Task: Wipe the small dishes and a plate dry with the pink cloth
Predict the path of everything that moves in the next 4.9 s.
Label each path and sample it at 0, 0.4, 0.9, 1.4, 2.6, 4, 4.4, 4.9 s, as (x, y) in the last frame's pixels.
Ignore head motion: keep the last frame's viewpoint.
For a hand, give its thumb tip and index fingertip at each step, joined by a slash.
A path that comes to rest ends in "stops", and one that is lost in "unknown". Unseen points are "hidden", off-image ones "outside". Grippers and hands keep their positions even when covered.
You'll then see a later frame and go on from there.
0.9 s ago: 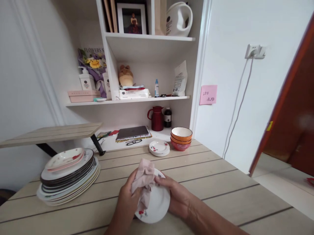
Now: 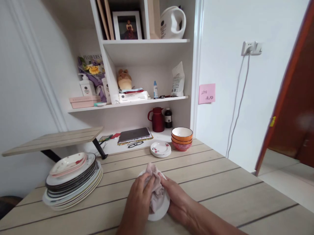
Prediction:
small white dish with red flowers: (153, 196) (156, 184) (152, 188) (150, 194) (156, 180) (150, 191) (154, 184) (152, 184)
pink cloth: (154, 186) (153, 193) (147, 181) (149, 188) (155, 187) (154, 187) (141, 183) (139, 185)
left hand: (145, 189)/(154, 178) (147, 189)/(150, 186) (139, 185)/(144, 179) (143, 183)/(141, 178) (152, 190)/(157, 183) (147, 185)/(154, 176) (138, 182)/(135, 169) (141, 178)/(137, 171)
right hand: (157, 172)/(152, 176) (162, 167)/(158, 169) (158, 170)/(152, 171) (156, 174)/(150, 175) (164, 166)/(153, 169) (157, 172)/(148, 174) (159, 170)/(154, 168) (156, 174)/(153, 170)

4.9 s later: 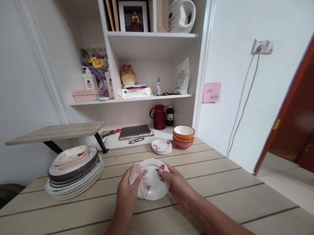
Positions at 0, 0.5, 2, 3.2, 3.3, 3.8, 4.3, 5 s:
small white dish with red flowers: (153, 180) (151, 200) (155, 177) (151, 184) (152, 184) (154, 179) stops
pink cloth: (140, 180) (143, 182) (154, 177) (159, 185) (151, 175) (150, 174) (151, 173) (141, 174)
left hand: (142, 173)/(138, 166) (142, 178)/(144, 169) (152, 183)/(156, 175) (155, 185)/(161, 175) (148, 178)/(153, 168) (146, 179)/(149, 168) (148, 179)/(149, 168) (139, 175)/(138, 165)
right hand: (158, 170)/(154, 166) (153, 186)/(147, 183) (163, 165)/(151, 169) (159, 168)/(150, 172) (158, 168)/(149, 172) (162, 166)/(151, 168) stops

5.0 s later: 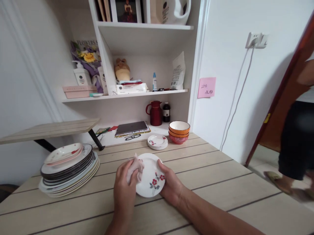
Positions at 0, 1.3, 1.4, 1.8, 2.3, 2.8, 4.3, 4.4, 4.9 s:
small white dish with red flowers: (149, 175) (148, 175) (147, 177) (147, 176) (144, 175) (145, 181) (145, 179) (146, 180) (150, 171)
pink cloth: (136, 169) (148, 171) (152, 172) (138, 169) (132, 167) (136, 168) (154, 173) (149, 169) (153, 175)
left hand: (134, 170)/(133, 161) (143, 178)/(147, 168) (146, 178)/(151, 168) (136, 172)/(135, 164) (131, 170)/(128, 160) (129, 178)/(137, 163) (152, 181)/(160, 174) (147, 177)/(153, 170) (150, 179)/(158, 174)
right hand: (157, 161)/(145, 165) (158, 158)/(144, 165) (158, 159)/(143, 166) (157, 161)/(145, 165) (154, 163)/(146, 161) (152, 168)/(143, 171) (155, 161)/(144, 168) (154, 163)/(142, 167) (159, 158)/(148, 163)

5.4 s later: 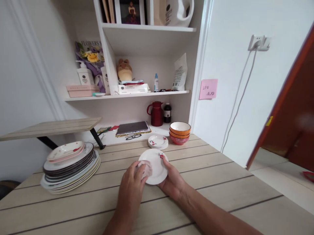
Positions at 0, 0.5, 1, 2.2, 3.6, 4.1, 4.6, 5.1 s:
small white dish with red flowers: (153, 166) (145, 180) (148, 174) (150, 172) (145, 178) (151, 170) (146, 171) (126, 172)
pink cloth: (146, 168) (145, 170) (152, 175) (153, 174) (150, 172) (149, 160) (150, 187) (140, 201)
left hand: (142, 175)/(145, 165) (141, 173)/(147, 166) (147, 177)/(154, 172) (148, 179)/(155, 173) (149, 179)/(154, 166) (121, 165)/(118, 161) (140, 170)/(148, 167) (121, 171)/(126, 166)
right hand: (161, 156)/(150, 158) (152, 164)/(143, 169) (157, 160)/(146, 166) (158, 159)/(148, 165) (154, 162)/(144, 168) (159, 158)/(147, 160) (153, 163)/(148, 163) (150, 174)/(146, 171)

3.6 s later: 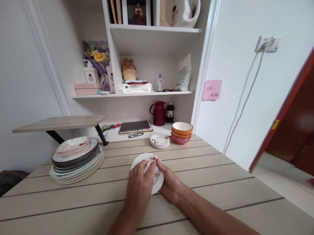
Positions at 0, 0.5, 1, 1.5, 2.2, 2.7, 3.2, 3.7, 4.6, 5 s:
small white dish with red flowers: (147, 174) (152, 166) (148, 167) (129, 167) (138, 167) (149, 177) (149, 174) (148, 173) (138, 168) (144, 171)
pink cloth: (152, 168) (151, 157) (151, 182) (142, 193) (155, 159) (148, 164) (157, 157) (154, 159) (139, 177) (150, 163)
left hand: (150, 174)/(155, 162) (124, 161)/(122, 156) (142, 165)/(150, 164) (123, 166)/(129, 162) (134, 163)/(138, 158) (150, 174)/(149, 162) (148, 171)/(147, 161) (146, 168)/(146, 160) (135, 164)/(139, 159) (138, 164)/(144, 158)
right hand: (156, 158)/(146, 164) (161, 156)/(149, 157) (155, 159)/(150, 160) (151, 170)/(148, 166) (156, 167)/(155, 153) (153, 172)/(143, 159) (164, 164)/(156, 151) (160, 164)/(150, 155) (143, 183)/(133, 177) (154, 168)/(146, 161)

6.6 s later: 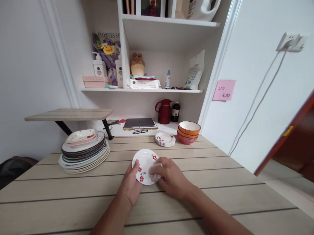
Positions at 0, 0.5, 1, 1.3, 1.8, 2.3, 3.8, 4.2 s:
small white dish with red flowers: (146, 166) (151, 169) (153, 173) (150, 168) (154, 172) (146, 167) (147, 166) (149, 167)
pink cloth: (155, 172) (158, 162) (150, 171) (160, 162) (151, 164) (152, 171) (149, 175) (160, 160)
left hand: (142, 160)/(145, 155) (145, 161)/(149, 157) (147, 161)/(154, 159) (144, 160)/(147, 156) (145, 160)/(154, 159) (143, 160)/(145, 155) stops
right hand: (162, 178)/(150, 174) (166, 167)/(156, 158) (156, 173)/(144, 168) (167, 167)/(157, 162) (157, 167)/(147, 161) (158, 176)/(146, 173) (155, 179)/(143, 172) (165, 165)/(156, 156)

